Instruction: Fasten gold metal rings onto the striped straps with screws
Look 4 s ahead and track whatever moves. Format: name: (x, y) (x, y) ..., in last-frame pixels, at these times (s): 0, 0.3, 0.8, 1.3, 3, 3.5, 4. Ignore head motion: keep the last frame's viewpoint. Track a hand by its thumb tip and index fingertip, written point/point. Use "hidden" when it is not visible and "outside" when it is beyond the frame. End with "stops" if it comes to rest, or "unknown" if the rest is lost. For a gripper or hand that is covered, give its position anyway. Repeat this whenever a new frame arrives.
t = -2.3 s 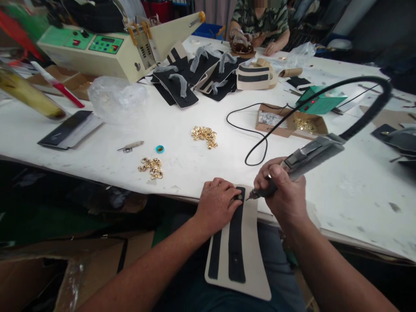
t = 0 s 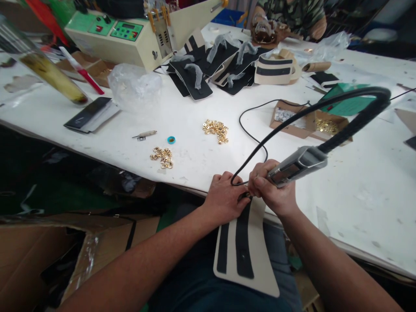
grey corded electric screwdriver: (292, 169) (295, 170) (287, 169) (325, 159) hidden hidden (322, 185)
beige and black striped panel with wrapped handle: (244, 245) (246, 245) (244, 245) (242, 236) hidden hidden hidden
gold metal ring: hidden hidden hidden hidden (164, 173) (173, 181) (188, 194)
right hand: (252, 179)/(260, 182) (253, 181)/(261, 185) (248, 186)/(256, 181) (295, 161)/(301, 157) (162, 176)/(164, 175) (164, 171)/(167, 176) (183, 200)/(187, 195)

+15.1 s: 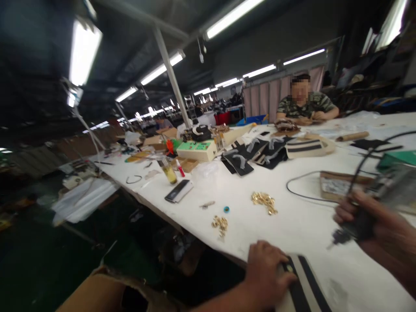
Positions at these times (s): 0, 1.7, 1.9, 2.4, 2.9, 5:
grey corded electric screwdriver: (377, 206) (312, 227) (311, 225) (318, 210) (349, 222) (367, 236)
beige and black striped panel with wrapped handle: (304, 290) outside outside outside outside hidden
left hand: (298, 284)/(287, 262) (292, 264)/(288, 254) (293, 265)/(289, 255) (294, 266)/(289, 254) (275, 262)/(291, 253) unknown
right hand: (341, 187)/(338, 205) (277, 234)/(287, 241) (277, 234)/(286, 241) (292, 220)/(295, 230) (355, 233)/(352, 218) unknown

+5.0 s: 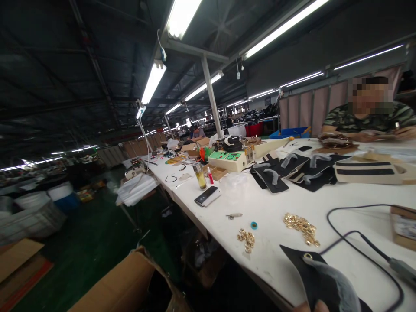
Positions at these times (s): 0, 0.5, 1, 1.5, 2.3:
gold metal ring: hidden hidden (320, 245) (341, 282) (366, 301)

